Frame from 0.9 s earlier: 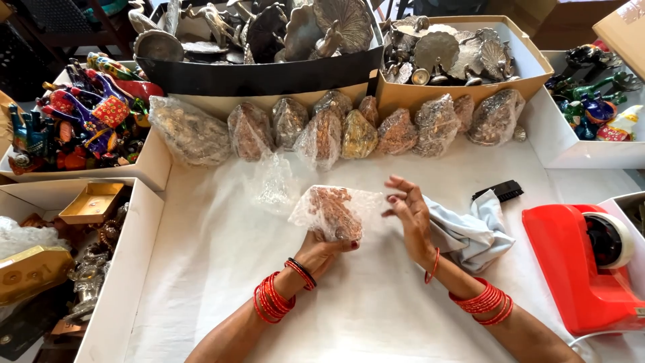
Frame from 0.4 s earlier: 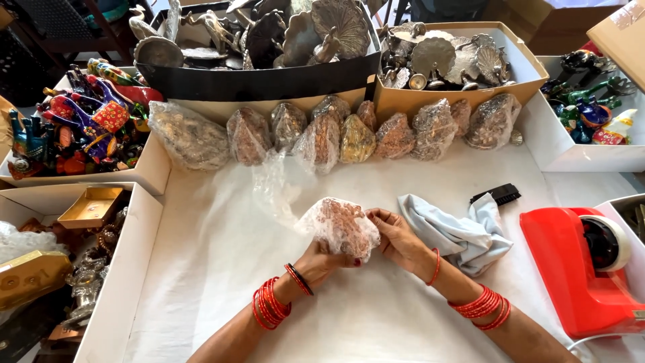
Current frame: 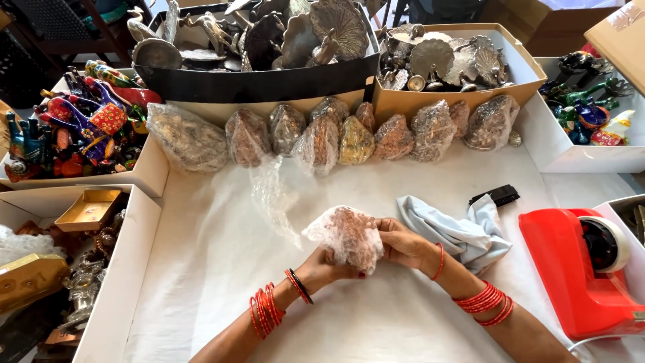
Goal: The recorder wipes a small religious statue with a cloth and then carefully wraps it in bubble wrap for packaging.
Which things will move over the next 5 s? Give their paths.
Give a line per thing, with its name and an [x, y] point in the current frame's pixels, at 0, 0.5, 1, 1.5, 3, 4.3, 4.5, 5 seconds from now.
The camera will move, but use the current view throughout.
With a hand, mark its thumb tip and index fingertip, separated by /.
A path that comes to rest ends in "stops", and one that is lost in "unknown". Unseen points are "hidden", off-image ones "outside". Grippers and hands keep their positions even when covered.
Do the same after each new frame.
small copper statue: [348, 237] [344, 226] [383, 290] [375, 276] [352, 239] [337, 255] [334, 247] [333, 244]
bubble wrap sheet: [345, 236] [340, 225] [382, 288] [376, 271] [353, 239] [338, 255] [335, 247] [334, 244]
left hand: [360, 273]/[365, 245] [364, 259]/[364, 235] [361, 326]/[378, 308] [357, 310]/[378, 289] [333, 265]/[353, 211] [331, 241]/[356, 240] [328, 235]/[350, 236] [330, 234]/[356, 230]
right hand: [368, 230]/[357, 229] [366, 225]/[356, 217] [374, 259]/[349, 235] [369, 250]/[363, 245] [370, 226]/[369, 224] [358, 262]/[355, 252] [351, 284]/[353, 249] [347, 282]/[343, 257]

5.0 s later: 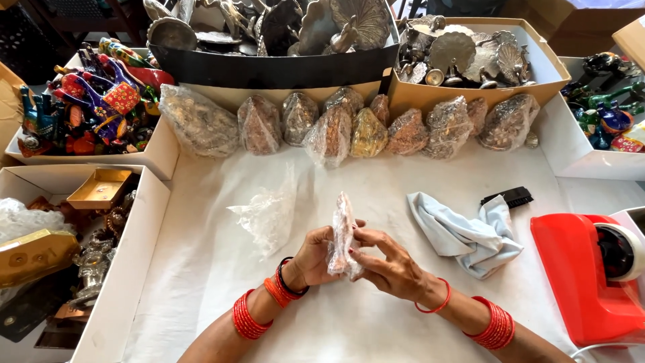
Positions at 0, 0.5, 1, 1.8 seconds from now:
small copper statue: [342, 239] [352, 217] [360, 212] [348, 213]
bubble wrap sheet: [343, 239] [355, 215] [364, 209] [351, 211]
left hand: [338, 229]/[365, 226] [349, 236]/[358, 219] [347, 220]/[364, 210] [347, 223]/[354, 214]
right hand: [353, 278]/[351, 253] [355, 254]/[349, 238] [364, 242]/[356, 229] [350, 258]/[357, 247]

